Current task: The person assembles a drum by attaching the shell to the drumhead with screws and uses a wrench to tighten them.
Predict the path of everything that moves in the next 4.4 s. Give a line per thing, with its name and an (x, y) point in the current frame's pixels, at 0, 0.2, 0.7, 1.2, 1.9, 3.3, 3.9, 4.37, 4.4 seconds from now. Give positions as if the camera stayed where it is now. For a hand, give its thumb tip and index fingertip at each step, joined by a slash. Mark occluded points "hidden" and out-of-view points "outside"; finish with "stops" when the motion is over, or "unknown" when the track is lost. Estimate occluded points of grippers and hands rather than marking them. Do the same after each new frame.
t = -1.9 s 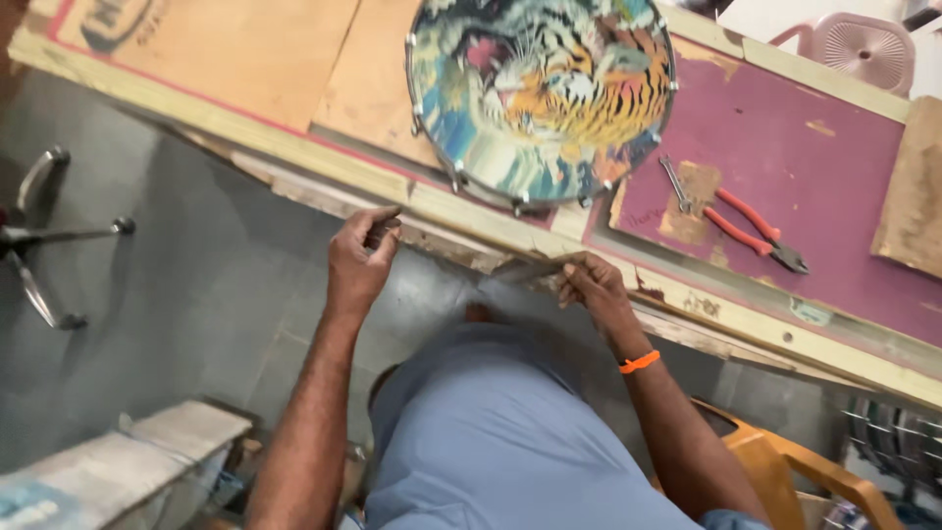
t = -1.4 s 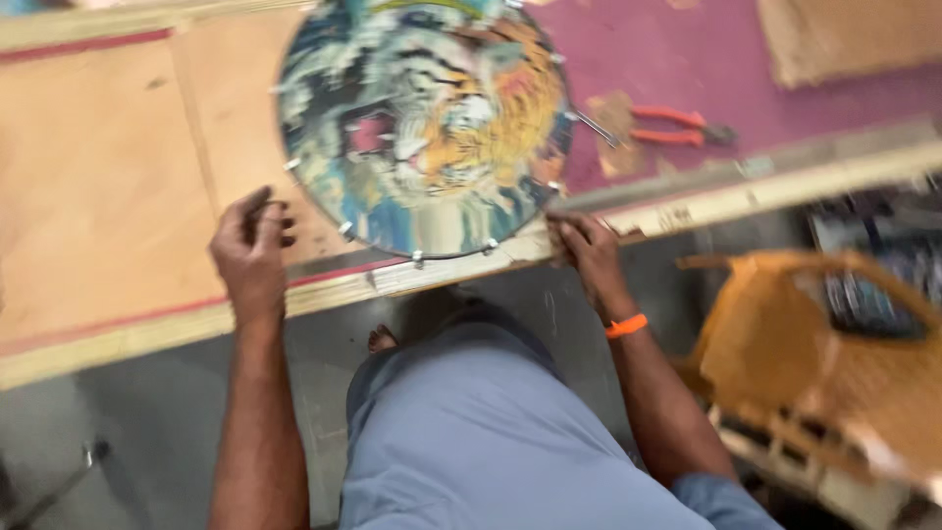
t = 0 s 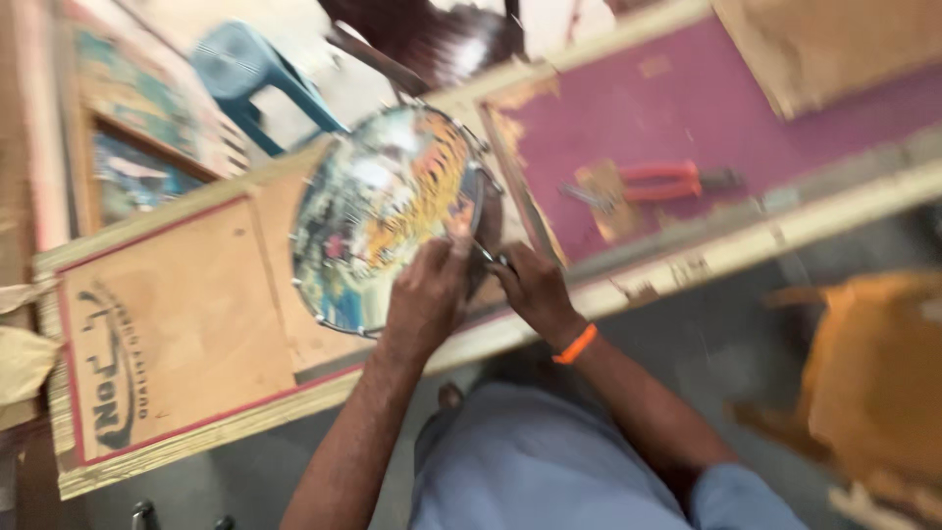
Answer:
steel drum with tiger-print head: (395, 221) (363, 214) (280, 239) (296, 237) (302, 225) (290, 227) (286, 221) (290, 232) (286, 229)
left hand: (465, 274)/(465, 232) (392, 245)/(387, 207) (176, 231)/(145, 195) (206, 256)/(180, 256) (211, 253)/(170, 221) (200, 259)/(160, 229) (196, 256)/(158, 226) (208, 258)/(172, 227) (208, 258)/(173, 226)
right hand: (493, 265)/(500, 257) (436, 238)/(446, 224) (230, 200)/(195, 179) (314, 210)/(306, 197) (273, 226)/(258, 211) (239, 265)/(234, 196) (250, 278)/(236, 208) (254, 234)/(255, 212) (255, 231)/(254, 210)

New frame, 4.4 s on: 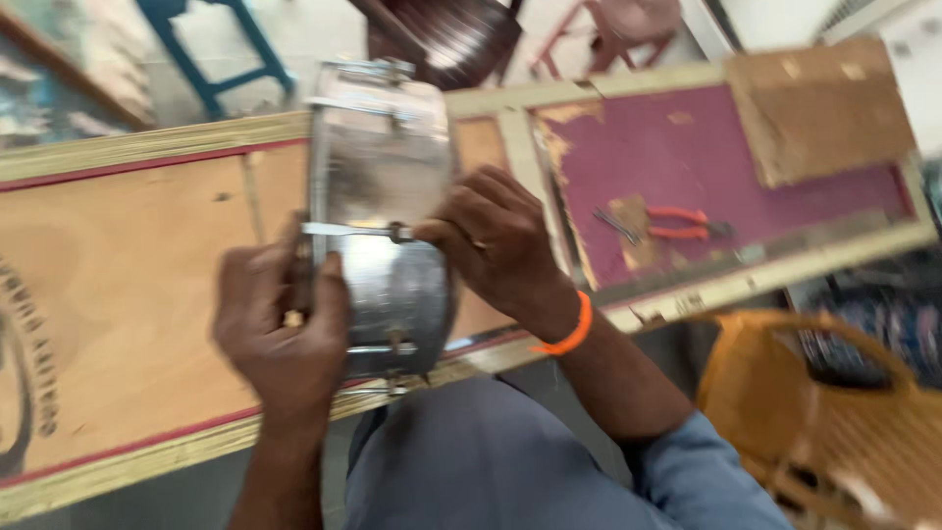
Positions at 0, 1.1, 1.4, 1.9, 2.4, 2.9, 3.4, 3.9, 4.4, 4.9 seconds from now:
steel drum with tiger-print head: (378, 225) (386, 241) (380, 243) (380, 240) (381, 240) (400, 236) (382, 220) (362, 201) (421, 204) (391, 195)
small steel wrench: (615, 225) (615, 225) (615, 225) (615, 225) (615, 225) (615, 225) (615, 225) (614, 224) (611, 220) (605, 183)
left hand: (329, 261)/(297, 216) (334, 255)/(301, 210) (330, 256)/(294, 211) (324, 248)/(290, 205) (328, 248)/(292, 202) (343, 238)/(309, 196) (313, 235)/(275, 206) (284, 225)/(258, 203) (367, 201)/(331, 154) (366, 206)/(325, 153)
right hand: (410, 239)/(424, 217) (403, 249)/(420, 214) (391, 240)/(416, 218) (395, 262)/(407, 207) (398, 241)/(413, 213) (417, 228)/(442, 211) (573, 201)/(560, 175) (634, 237)/(638, 222) (618, 227)/(620, 213) (610, 171)/(631, 163)

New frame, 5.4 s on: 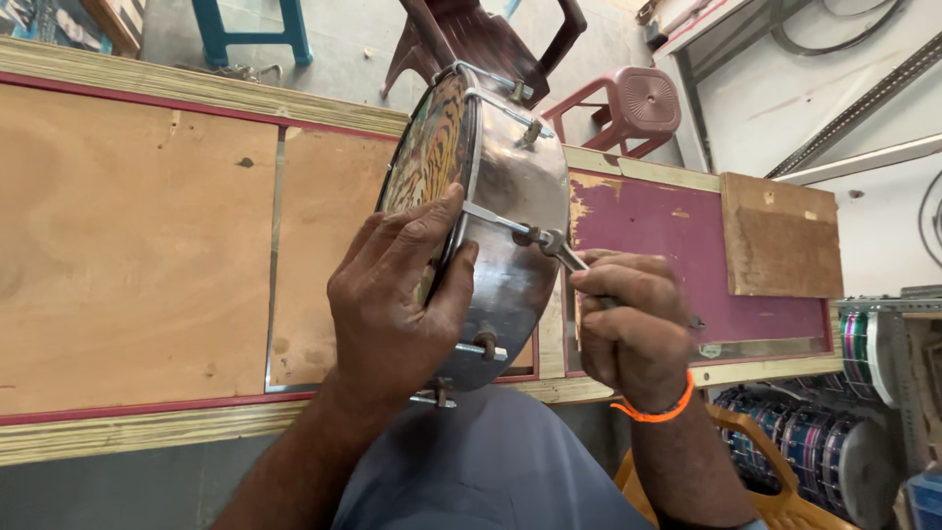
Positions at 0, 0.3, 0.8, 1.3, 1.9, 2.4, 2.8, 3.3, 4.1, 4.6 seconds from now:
steel drum with tiger-print head: (483, 228) (479, 229) (492, 232) (487, 242) (495, 232) (492, 233) (494, 236) (495, 230) (509, 279) (557, 226)
small steel wrench: (577, 265) (560, 264) (585, 271) (572, 186) (582, 222) (562, 267) (572, 191) (544, 285) (579, 182) (597, 208)
left hand: (467, 246)/(455, 190) (462, 246)/(452, 192) (467, 244)/(460, 194) (464, 254)/(458, 203) (467, 248)/(463, 195) (460, 245)/(455, 191) (474, 251)/(474, 200) (460, 251)/(459, 198) (479, 287)/(467, 280) (474, 285)/(463, 269)
right hand: (568, 300)/(593, 323) (549, 289)/(561, 293) (598, 296)/(600, 307) (611, 149)/(609, 142) (594, 197)/(598, 203) (564, 301)/(570, 314) (591, 149)/(582, 155) (528, 328)/(542, 333) (556, 196)/(564, 188) (580, 220)/(613, 215)

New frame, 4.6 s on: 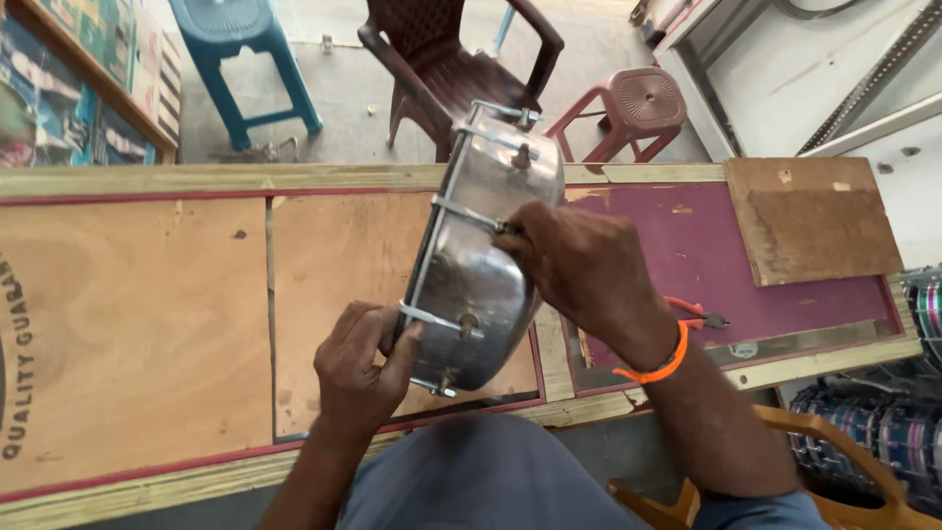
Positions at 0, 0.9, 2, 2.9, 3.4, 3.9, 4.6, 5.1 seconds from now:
small steel wrench: (528, 227) (565, 266) (531, 262) (527, 257) (593, 190) (524, 258) (624, 253) (528, 273)
left hand: (414, 321)/(399, 308) (449, 250)/(430, 196) (445, 245)/(427, 211) (446, 251)/(427, 213) (448, 251)/(428, 218) (450, 247)/(427, 236) stops
right hand: (497, 245)/(528, 235) (509, 264)/(533, 223) (520, 308)/(522, 306) (514, 302)/(515, 301) (594, 176)/(597, 167) (504, 279)/(509, 282) (642, 262)/(648, 243) (505, 309)/(504, 310)

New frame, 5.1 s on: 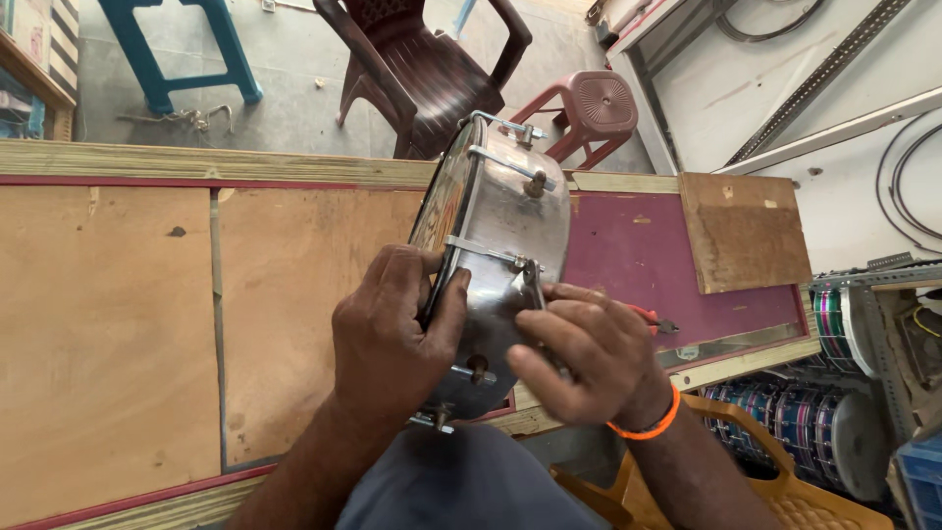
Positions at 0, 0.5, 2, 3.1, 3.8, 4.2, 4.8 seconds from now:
small steel wrench: (542, 312) (574, 225) (567, 265) (588, 230) (589, 232) (590, 295) (619, 347)
left hand: (457, 276)/(436, 269) (479, 286)/(458, 280) (476, 278)/(458, 252) (486, 286)/(468, 267) (493, 287)/(477, 265) (478, 284)/(463, 266) (486, 282)/(470, 258)
right hand: (514, 347)/(519, 353) (600, 174)/(590, 171) (573, 251)/(582, 253) (614, 179)/(607, 180) (600, 199)/(596, 202) (613, 328)/(613, 336) (576, 396)/(592, 389)

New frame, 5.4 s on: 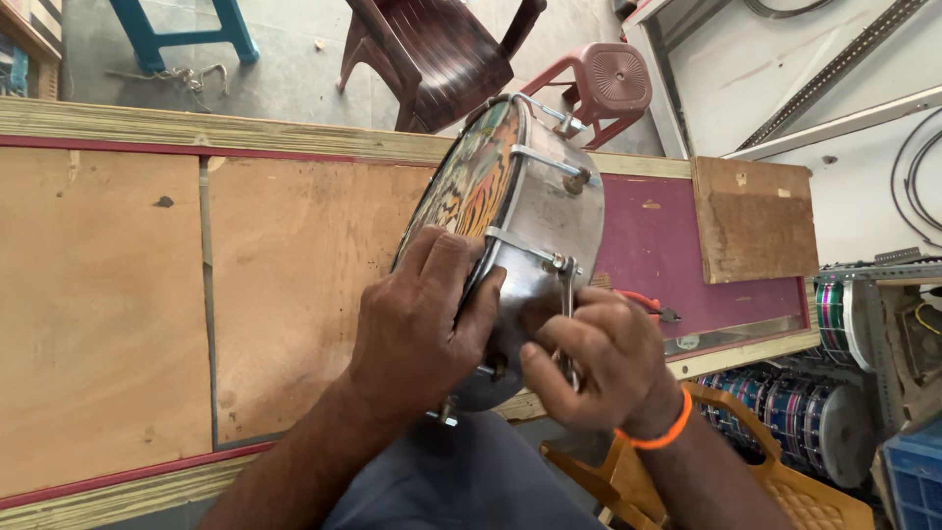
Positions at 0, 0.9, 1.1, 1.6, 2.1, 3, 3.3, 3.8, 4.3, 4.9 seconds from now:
steel drum with tiger-print head: (505, 250) (502, 264) (496, 261) (485, 294) (493, 276) (511, 220) (509, 221) (515, 225) stops
small steel wrench: (568, 317) (565, 298) (571, 290) (614, 231) (623, 211) (570, 289) (578, 297) (578, 304) (588, 290) (578, 291)
left hand: (491, 275)/(475, 249) (476, 267)/(460, 247) (479, 270)/(460, 250) (480, 281)/(458, 259) (434, 364)/(417, 334) (456, 267)/(451, 226) (460, 274)/(456, 232) (467, 273)/(464, 229) (472, 266)/(471, 223) (461, 264)/(463, 219)
right hand: (520, 343)/(523, 353) (532, 331)/(547, 342) (552, 319)/(559, 321) (637, 183)/(617, 187) (676, 158)/(652, 161) (524, 289)/(559, 267) (527, 300)/(563, 253) (536, 290)/(555, 263) (549, 285)/(563, 263) (538, 284)/(560, 271)

